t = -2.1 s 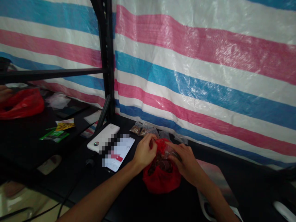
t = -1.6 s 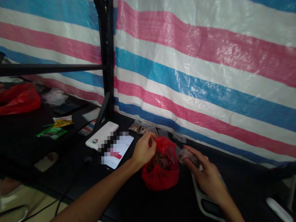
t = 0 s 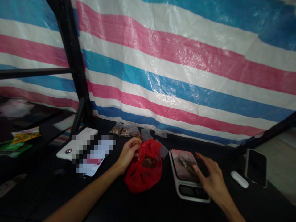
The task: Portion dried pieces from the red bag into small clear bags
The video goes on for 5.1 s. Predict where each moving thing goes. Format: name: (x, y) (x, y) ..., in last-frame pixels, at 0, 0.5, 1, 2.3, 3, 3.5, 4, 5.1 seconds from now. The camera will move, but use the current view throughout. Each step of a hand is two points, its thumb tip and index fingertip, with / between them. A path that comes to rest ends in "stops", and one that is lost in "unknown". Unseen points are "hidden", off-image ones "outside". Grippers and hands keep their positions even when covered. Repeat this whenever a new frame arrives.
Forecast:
small clear zip bag: (187, 163) (165, 155) (145, 146) (132, 141) (132, 143) (141, 152) (142, 150) (188, 154)
small clear scoop cup: (148, 163) (148, 163) hidden (144, 162) (144, 159) (147, 150) (150, 146) (144, 162)
left hand: (142, 145)/(141, 144) (137, 140)/(136, 141) (144, 147)/(147, 140) (140, 142)/(135, 138) (139, 143)/(137, 138) (147, 154)/(149, 148) (147, 152)/(148, 148) (133, 133)/(136, 135)
right hand: (193, 164)/(194, 155) (164, 157)/(163, 153) (145, 149)/(143, 143) (150, 160)/(141, 159) (148, 159)/(141, 156) (151, 153)/(145, 143) (153, 151)/(150, 140) (185, 156)/(182, 151)

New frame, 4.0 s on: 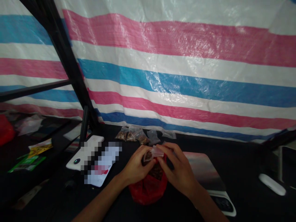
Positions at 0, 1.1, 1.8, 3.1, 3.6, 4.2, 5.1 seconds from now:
small clear zip bag: (148, 157) (202, 159) (202, 166) (173, 158) (164, 160) (166, 160) (201, 166)
small clear scoop cup: (158, 152) (153, 170) stops
left hand: (154, 159)/(155, 154) (138, 140)/(141, 140) (136, 145)/(136, 142) (132, 142)/(135, 142) (133, 143)/(137, 143) (134, 143)/(137, 143) (131, 142)/(134, 142)
right hand: (161, 158)/(156, 146) (199, 161)/(195, 154) (210, 162)/(206, 153) (174, 163)/(167, 148) (163, 160)/(155, 147) (164, 162)/(157, 148) (218, 147)/(210, 140)

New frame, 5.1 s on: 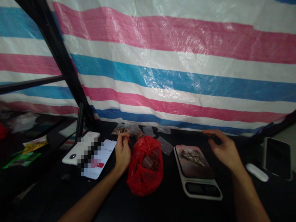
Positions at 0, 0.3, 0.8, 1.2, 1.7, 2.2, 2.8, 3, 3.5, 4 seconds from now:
small clear zip bag: (193, 157) (193, 157) (192, 155) (191, 153) (157, 153) (153, 157) (154, 158) stops
left hand: (127, 136)/(130, 136) (126, 136)/(129, 137) (126, 136)/(130, 137) (129, 136)/(131, 138) (154, 158)/(152, 158) (148, 152)/(150, 156) (148, 154)/(149, 160) (148, 152)/(149, 160) (150, 153)/(150, 157) (151, 155)/(151, 158)
right hand: (209, 138)/(202, 133) (195, 142)/(191, 139) (190, 157)/(186, 145) (188, 157)/(184, 148) (156, 157)/(156, 152) (159, 151)/(159, 155) (159, 150)/(159, 156) (158, 151)/(157, 156) (155, 154)/(153, 155) (155, 154)/(155, 158)

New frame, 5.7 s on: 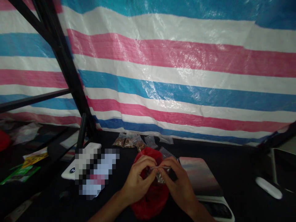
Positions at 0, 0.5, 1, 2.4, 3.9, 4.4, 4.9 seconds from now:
red plastic bag of dried pieces: (150, 192) (150, 192) (150, 192) (150, 192) (150, 192) (152, 192) (151, 186)
small clear zip bag: (160, 175) (158, 176) (157, 179) (141, 144) hidden (141, 145) (141, 145)
small clear zip bag: (150, 141) (150, 141) (150, 141) hidden (140, 155) (144, 162) (138, 154)
small clear scoop cup: hidden hidden hidden (154, 182) (154, 182) (154, 182) (154, 175)
left hand: (158, 169)/(158, 173) (157, 168)/(156, 171) (157, 170)/(156, 175) (152, 168)/(158, 164) (141, 156)/(141, 142) (145, 166)/(149, 154) (142, 155)/(143, 148)
right hand: (160, 168)/(159, 171) (158, 170)/(159, 173) (159, 173)/(160, 177) (142, 141)/(142, 137) (160, 155)/(161, 160) (160, 167)/(158, 169) (155, 178)/(154, 175)

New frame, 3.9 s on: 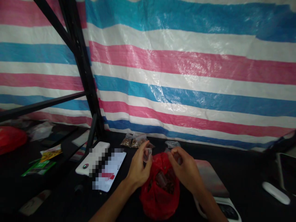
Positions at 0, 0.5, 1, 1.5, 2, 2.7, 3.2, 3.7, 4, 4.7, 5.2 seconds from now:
red plastic bag of dried pieces: (160, 189) (160, 189) (159, 182) (160, 179) (164, 174) (162, 173) (164, 178) (164, 176) (165, 176) (166, 173) (166, 173)
small clear zip bag: (148, 154) (151, 161) (146, 153) (148, 162) (147, 154) (138, 184) (141, 179) (142, 173) (148, 163) (149, 155) (155, 160)
small clear scoop cup: (161, 180) (161, 180) (162, 174) (165, 167) (167, 169) (155, 182) (163, 175) (161, 173) (164, 168) (163, 164) (160, 160)
left hand: (149, 155)/(149, 142) (152, 165)/(155, 154) (149, 154)/(150, 147) (153, 164)/(150, 155) (154, 158)/(152, 146) (145, 178)/(135, 169) (146, 175)/(139, 165) (147, 173)/(145, 163) (152, 165)/(155, 157) (154, 156)/(151, 147) (153, 164)/(157, 146)
right hand: (167, 154)/(168, 159) (166, 166)/(164, 169) (163, 176)/(161, 174) (174, 173)/(162, 162) (174, 178)/(161, 163) (158, 189)/(147, 180) (166, 180)/(157, 171) (169, 179)/(157, 167) (167, 174)/(162, 163) (166, 168)/(160, 160) (162, 164)/(156, 155)

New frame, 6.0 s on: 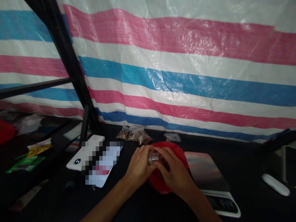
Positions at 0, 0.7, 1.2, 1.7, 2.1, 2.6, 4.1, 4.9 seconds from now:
red plastic bag of dried pieces: (164, 169) (164, 169) (162, 165) (160, 161) (158, 161) (158, 161) (160, 162) (161, 160)
small clear zip bag: (151, 158) (148, 163) (151, 163) (144, 152) (142, 152) (143, 153) (141, 153) (139, 151)
small clear scoop cup: (155, 157) (164, 162) (164, 164) (168, 158) (160, 161) (156, 160) (162, 166) (165, 160)
left hand: (155, 160)/(155, 152) (152, 158)/(148, 158) (150, 163)/(153, 160) (145, 155)/(145, 150) (147, 152)/(143, 150) (146, 152)/(145, 147) (147, 149)/(143, 149) (146, 151)/(143, 149)
right hand: (157, 160)/(151, 150) (171, 162)/(158, 158) (169, 168)/(160, 163) (169, 162)/(166, 154) (164, 164)/(159, 157) (161, 163)/(156, 156) (166, 166)/(159, 163) (170, 163)/(163, 158)

